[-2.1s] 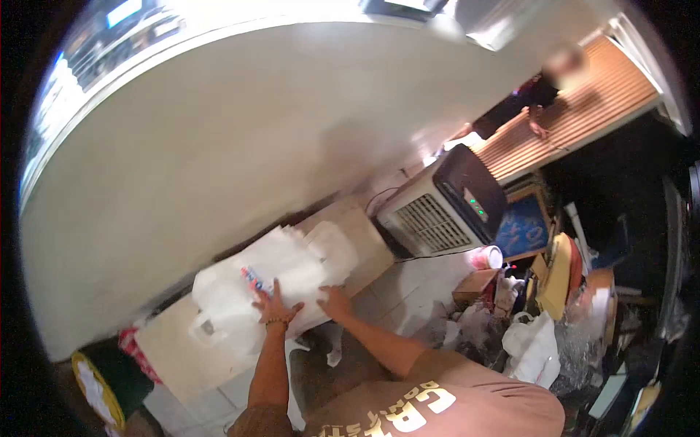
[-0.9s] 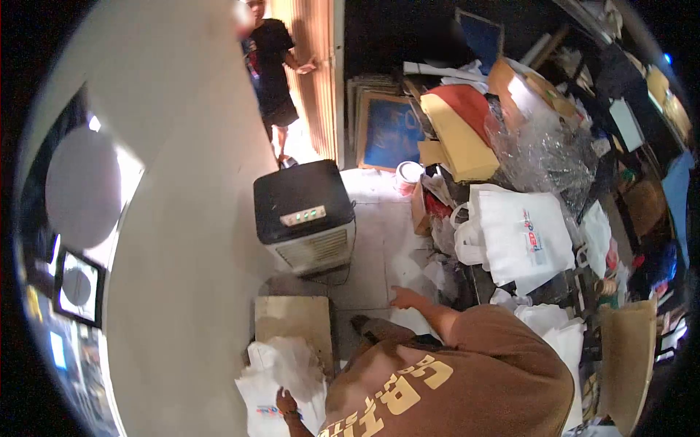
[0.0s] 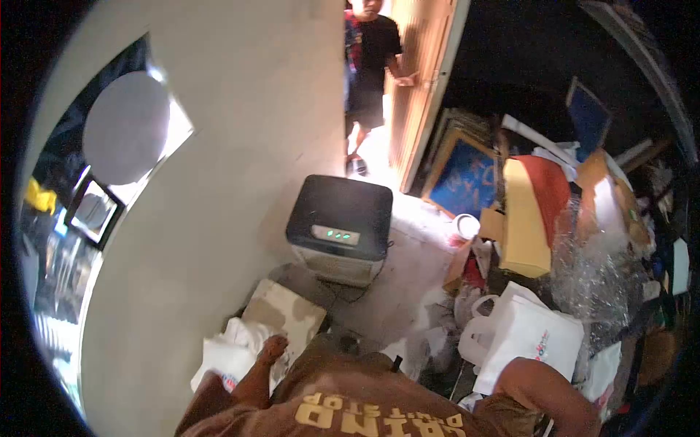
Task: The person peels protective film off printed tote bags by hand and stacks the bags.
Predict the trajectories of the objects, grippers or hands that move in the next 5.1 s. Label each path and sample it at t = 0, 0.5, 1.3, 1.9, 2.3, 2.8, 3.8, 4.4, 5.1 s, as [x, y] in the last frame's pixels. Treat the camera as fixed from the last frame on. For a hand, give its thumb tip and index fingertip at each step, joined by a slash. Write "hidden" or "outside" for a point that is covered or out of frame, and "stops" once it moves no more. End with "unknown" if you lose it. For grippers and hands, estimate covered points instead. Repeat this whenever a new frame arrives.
left hand: [287, 341]/[286, 342] [307, 342]/[303, 344] [259, 336]/[258, 336] [259, 353]/[238, 348] [258, 357]/[238, 350] [262, 360]/[244, 351] [269, 335]/[256, 322] [372, 322]/[371, 302] [428, 297]/[423, 284]
right hand: [541, 381]/[563, 334] [465, 414]/[459, 376] [413, 390]/[400, 359] [363, 387]/[373, 386] [361, 389]/[368, 384] [367, 393]/[374, 387] [454, 334]/[470, 325] [614, 419]/outside unknown

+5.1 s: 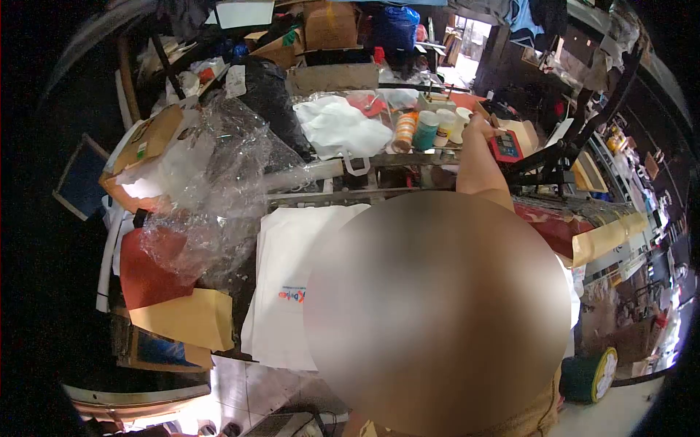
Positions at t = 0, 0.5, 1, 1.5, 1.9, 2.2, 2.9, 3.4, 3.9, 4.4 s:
left hand: [295, 413]/[286, 415] outside outside outside outside outside outside outside outside [360, 390]/[354, 387]
right hand: [473, 114]/[504, 132] [400, 105]/[412, 86] [349, 109]/[355, 95] [234, 194]/[228, 178] outside [396, 423]/[388, 418] [409, 412]/[402, 408] [414, 421]/[404, 414] [402, 433]/[390, 425] [386, 385]/[381, 361]

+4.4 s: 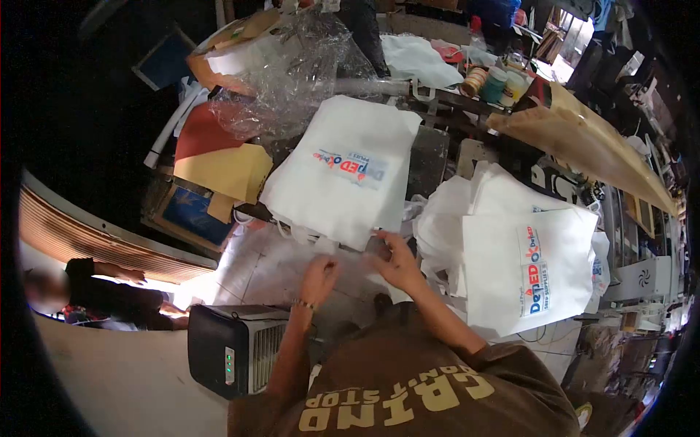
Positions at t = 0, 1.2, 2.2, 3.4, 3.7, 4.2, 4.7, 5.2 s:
white printed tote bag: [529, 270] [529, 270] [529, 270] [529, 270] [529, 270] [533, 268] [537, 284] [536, 279]
left hand: [338, 263]/[334, 260] [320, 162]/[324, 143] [323, 156]/[322, 153] [314, 154]/[304, 139] [311, 142]/[303, 128] [432, 245]/[435, 241] [521, 324]/[530, 320] [539, 294]/[536, 289]
right hand: [363, 261]/[370, 236] [366, 221]/[386, 210] [368, 221]/[387, 212] [371, 209]/[384, 205] [377, 207]/[391, 200] [513, 320]/[531, 326] [509, 334]/[540, 328] [505, 331]/[535, 319]

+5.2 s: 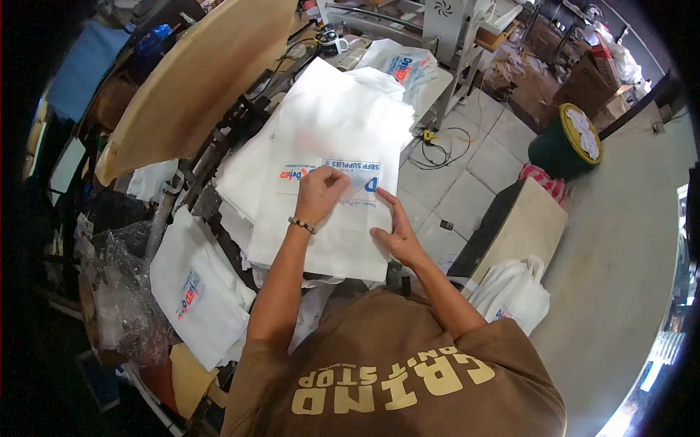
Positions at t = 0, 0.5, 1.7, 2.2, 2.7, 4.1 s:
white printed tote bag: [328, 175] [320, 182] [491, 345] [495, 312] [487, 305] [487, 305]
white printed tote bag: hidden hidden [267, 146] [267, 146] [267, 146] [274, 159]
translucent protective film: [330, 178] [303, 160] hidden [182, 185] [202, 311] hidden
translucent protective film: hidden hidden [266, 146] [266, 146] [266, 146] [274, 160]
left hand: [347, 176]/[342, 176] [272, 141]/[272, 146] [193, 175]/[194, 175] [171, 184]/[168, 181] [186, 268]/[185, 259] [297, 167]/[296, 163]
right hand: [373, 230]/[379, 186] [368, 226]/[376, 195] [483, 325]/[479, 338] [485, 290]/[482, 292] [482, 287]/[480, 284] [317, 202]/[327, 173]

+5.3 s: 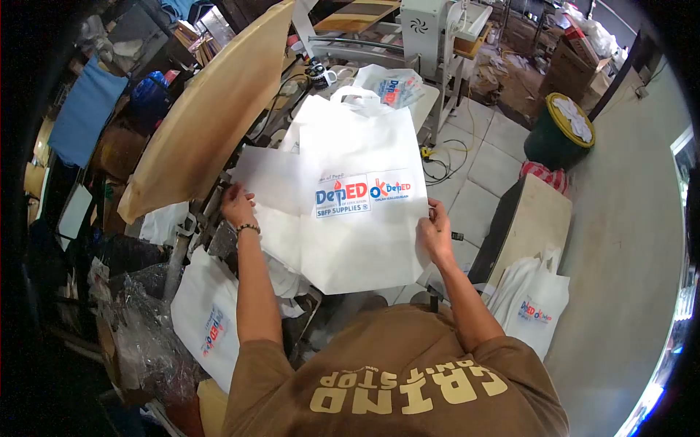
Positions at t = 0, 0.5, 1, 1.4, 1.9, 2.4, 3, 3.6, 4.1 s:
white printed tote bag: [361, 194] [366, 201] [447, 280] stops
white printed tote bag: hidden [228, 156] [228, 156] [228, 156] [228, 156] [228, 156] [230, 156] [243, 157] [260, 156]
translucent protective film: [269, 180] [189, 183] [171, 222] [202, 286] hidden hidden hidden hidden hidden
left hand: [241, 181]/[241, 180] [175, 193]/[174, 193] [159, 202]/[160, 200] [195, 267]/[200, 269] [227, 182]/[225, 176] [248, 173]/[239, 155] [242, 156]/[242, 155] [217, 135]/[218, 138] [198, 146]/[200, 148]
right hand: [422, 217]/[423, 199] [432, 220]/[442, 206] [474, 309]/[484, 301] [425, 281]/[447, 279] [418, 242]/[430, 240] [249, 182]/[257, 171] [262, 174]/[266, 162] [281, 171]/[285, 155] [306, 160]/[309, 144]

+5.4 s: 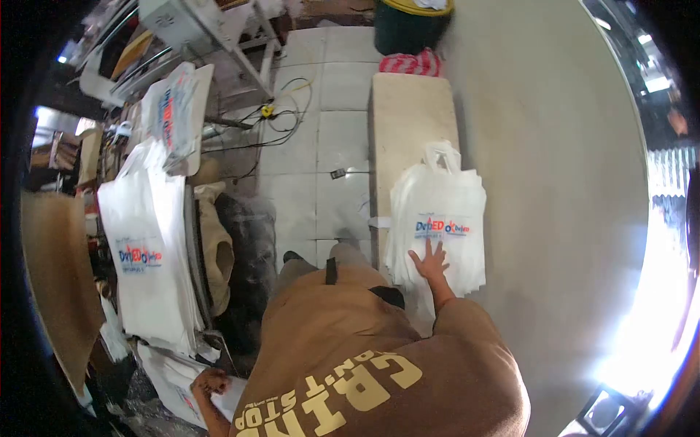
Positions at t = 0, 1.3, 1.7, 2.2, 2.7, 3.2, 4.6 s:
white printed tote bag: [140, 258] [161, 245] [164, 245] [168, 248] [179, 235] [398, 204] [440, 228]
translucent protective film: [140, 258] [140, 258] [142, 259] [143, 247] [131, 238] [130, 266] hidden
left hand: [225, 378]/[226, 375] [167, 265]/[157, 253] [150, 250]/[151, 247] [127, 232]/[129, 232] [107, 232]/[109, 232] [109, 276]/[108, 277] [247, 354]/[249, 353]
right hand: [411, 250]/[431, 237] [186, 261]/[183, 229] [189, 262]/[179, 246] [193, 265]/[183, 241] [210, 243]/[194, 216] [441, 231]/[438, 207] [414, 266]/[421, 242]

